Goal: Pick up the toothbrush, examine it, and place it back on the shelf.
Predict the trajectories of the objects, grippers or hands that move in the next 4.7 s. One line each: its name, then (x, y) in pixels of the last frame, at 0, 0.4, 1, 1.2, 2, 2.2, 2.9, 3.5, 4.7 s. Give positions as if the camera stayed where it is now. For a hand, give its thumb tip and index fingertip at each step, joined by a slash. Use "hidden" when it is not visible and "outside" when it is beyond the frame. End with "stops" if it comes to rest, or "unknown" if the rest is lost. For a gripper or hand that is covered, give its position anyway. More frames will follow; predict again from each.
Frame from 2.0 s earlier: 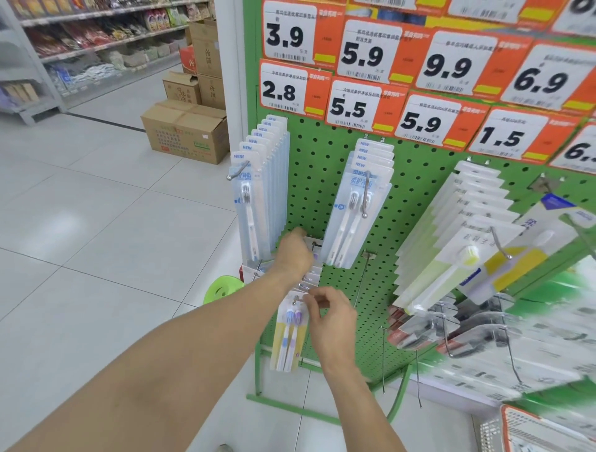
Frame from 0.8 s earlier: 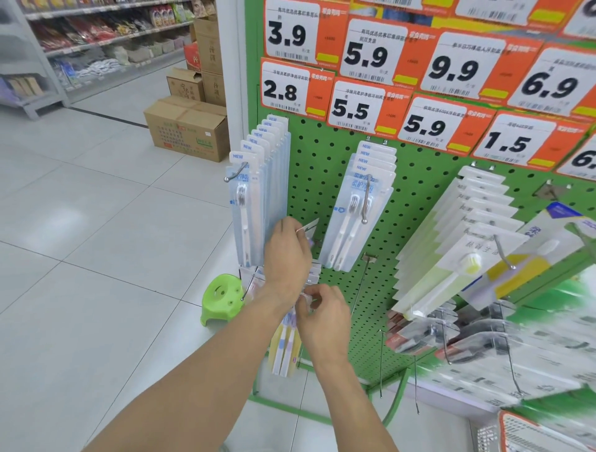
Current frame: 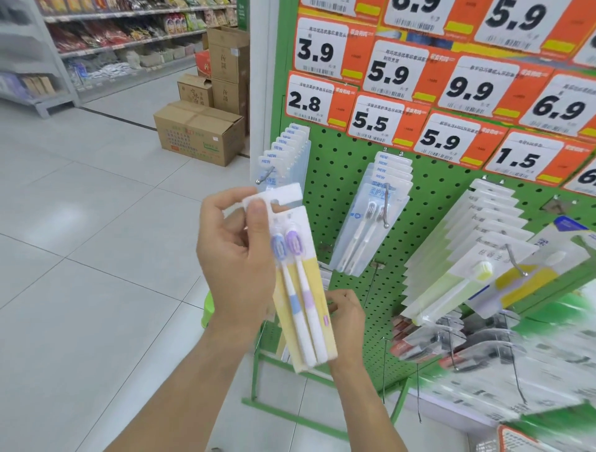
yellow twin toothbrush pack: (298, 284) (295, 376) (289, 398) (296, 400) (299, 415) (302, 416) (304, 400) (304, 373) (304, 347)
left hand: (254, 200)/(253, 198) (294, 274)/(294, 272) (284, 317)/(293, 285) (290, 347)/(299, 297) (309, 369)/(307, 311) (312, 375)/(310, 311) (304, 392)/(308, 315) (295, 405)/(301, 325) (298, 389)/(288, 332)
right hand: (314, 303)/(313, 296) (329, 280)/(326, 269) (316, 319)/(320, 288) (328, 327)/(335, 291) (326, 367)/(343, 307) (326, 373)/(345, 309) (316, 368)/(329, 316) (314, 353)/(320, 327) (305, 375)/(307, 343)

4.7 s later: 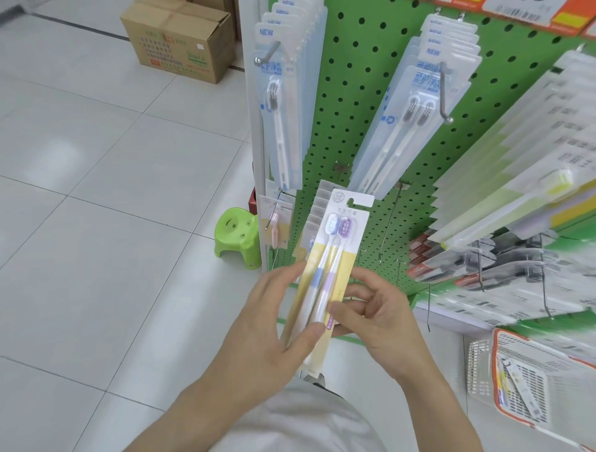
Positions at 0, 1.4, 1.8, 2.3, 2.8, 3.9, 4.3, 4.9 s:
yellow twin toothbrush pack: (326, 278) (326, 296) (326, 302) (317, 297) (304, 284) (286, 279) (303, 303) (308, 290)
left hand: (322, 321)/(308, 264) (309, 304)/(328, 277) (309, 308)/(331, 284) (298, 304)/(315, 282) (296, 294)/(296, 273) (290, 269)/(297, 281) (312, 286)/(321, 287) (311, 275)/(322, 229)
right hand: (327, 305)/(328, 273) (319, 250)/(346, 234) (345, 245)/(340, 229) (312, 308)/(330, 256) (305, 354)/(312, 265) (298, 347)/(298, 288) (319, 284)/(339, 238) (317, 273)/(336, 235)

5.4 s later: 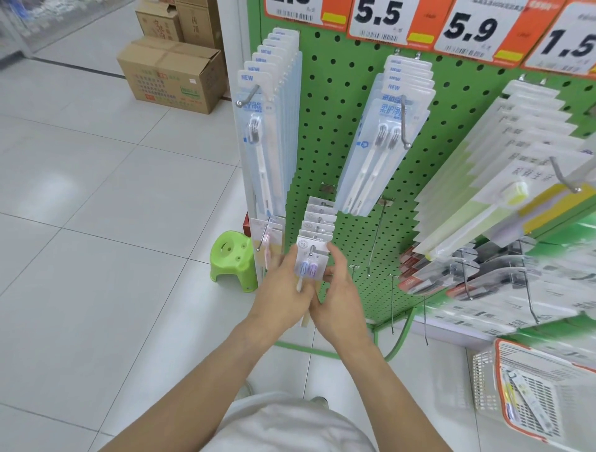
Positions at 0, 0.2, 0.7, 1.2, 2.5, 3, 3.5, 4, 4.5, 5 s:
yellow twin toothbrush pack: (308, 278) (309, 268) (312, 261) (307, 261) stops
Colgate pack with green and white toothbrushes: (435, 277) (435, 277) (435, 277) (435, 277) (469, 312) (502, 359) (493, 398) (478, 394) (473, 385) (482, 377)
left hand: (311, 278)/(309, 240) (314, 269)/(308, 238) (300, 270)/(299, 242) (334, 315)/(335, 313) (436, 299)/(441, 299) (472, 323)/(484, 322) (468, 281)/(462, 302) (442, 293)/(456, 281) (431, 320)/(443, 271) (456, 340)/(451, 268)
right hand: (308, 287)/(329, 243) (311, 283)/(331, 237) (325, 280)/(333, 236) (396, 330)/(395, 319) (478, 295)/(476, 301) (499, 317)/(505, 315) (493, 307)/(479, 301) (475, 307)/(464, 303) (463, 323)/(461, 293) (465, 328)/(473, 281)

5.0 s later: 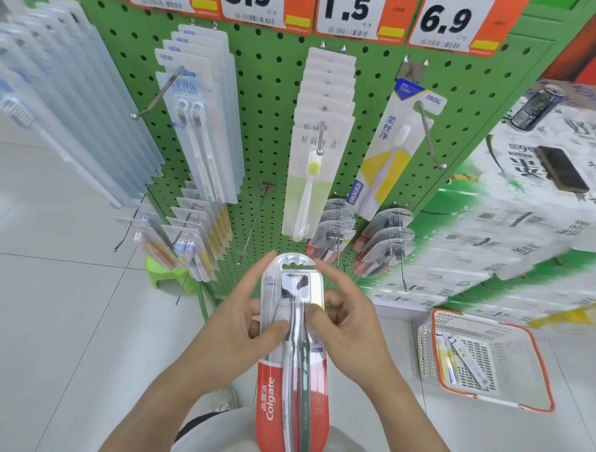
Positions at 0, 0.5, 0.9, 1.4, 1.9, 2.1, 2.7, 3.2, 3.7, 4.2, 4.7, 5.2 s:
Colgate pack with green and white toothbrushes: (292, 354) (287, 326) (292, 307) (308, 314) (319, 316) (327, 320) (303, 319) (326, 334) (323, 329) (309, 319) (321, 320) (329, 315)
left hand: (289, 319)/(279, 247) (281, 309)/(273, 274) (282, 327)/(280, 327) (287, 372)/(287, 348) (292, 381)/(296, 311) (299, 372)/(317, 310) (296, 336)/(313, 325) (309, 347)/(321, 343) (308, 343)/(319, 341) (292, 331)/(305, 317) (321, 352)/(315, 319) (333, 330)/(308, 283)
right hand: (309, 306)/(313, 258) (299, 307)/(302, 283) (301, 317)/(301, 302) (314, 331)/(308, 308) (322, 334)/(318, 313) (319, 328)/(323, 315) (302, 343)/(311, 311) (341, 269)/(354, 273) (308, 287)/(339, 272) (309, 354)/(319, 302) (331, 352)/(325, 307) (334, 331)/(334, 304)

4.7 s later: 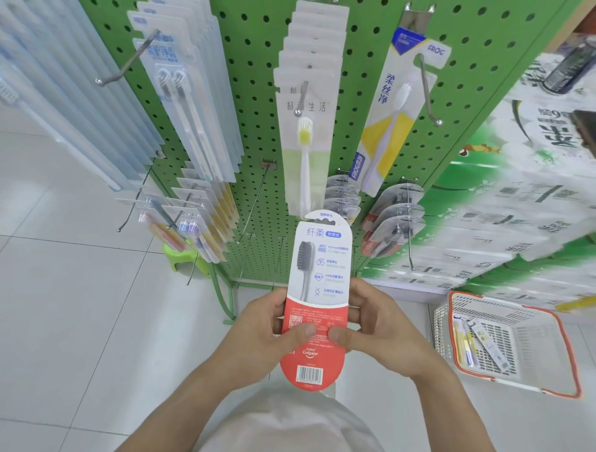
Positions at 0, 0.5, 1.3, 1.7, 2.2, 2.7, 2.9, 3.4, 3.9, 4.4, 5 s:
Colgate pack with green and white toothbrushes: (319, 298) (327, 293) (330, 311) (334, 304) (333, 286) (335, 264) (335, 264) (334, 261) (332, 245) stops
Colgate pack with navy and white toothbrushes: hidden hidden hidden hidden hidden (335, 216) (335, 216) (331, 217) (289, 255) (273, 273) (275, 315)
left hand: (317, 329)/(313, 297) (329, 308)/(305, 261) (322, 279)/(321, 254) (324, 276)/(327, 238) (318, 263)/(322, 237) (310, 238)/(306, 225) (318, 234)/(313, 223) (311, 235)/(313, 232) (267, 265)/(272, 265) (249, 281)/(253, 278) (252, 284)/(260, 281)
right hand: (328, 330)/(323, 285) (332, 310)/(331, 282) (345, 281)/(357, 258) (348, 281)/(360, 258) (355, 271)/(359, 260) (353, 257)/(354, 257) (354, 257)/(353, 256) (352, 254)/(353, 254) (350, 242)/(352, 244) (340, 275)/(342, 269) (280, 275)/(277, 277)

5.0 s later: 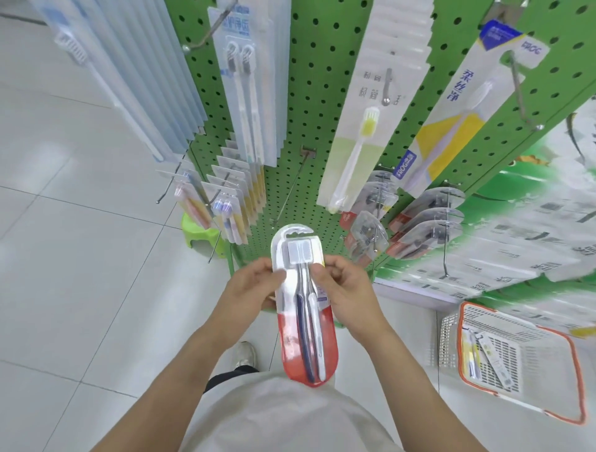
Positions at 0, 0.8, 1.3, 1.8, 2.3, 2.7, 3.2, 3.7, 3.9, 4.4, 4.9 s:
Colgate pack with navy and white toothbrushes: (304, 304) (294, 323) (296, 329) (302, 330) (305, 322) (309, 304) (307, 295) (309, 272) (298, 287) (289, 298) (319, 321)
left hand: (285, 271)/(293, 269) (276, 239)/(264, 270) (276, 294)/(285, 251) (293, 314)/(290, 265) (298, 339)/(294, 284) (297, 339)/(302, 298) (313, 345)/(306, 295) (304, 321)/(292, 264) (292, 308)/(300, 290) (278, 302)/(287, 295) (304, 323)/(314, 318)
right hand: (312, 265)/(309, 267) (307, 257)/(304, 260) (304, 292)/(310, 256) (315, 316)/(321, 276) (317, 346)/(327, 274) (323, 344)/(323, 290) (322, 333)/(316, 297) (317, 320)/(318, 288) (303, 332)/(301, 298) (306, 322)/(319, 308) (330, 254)/(353, 245)

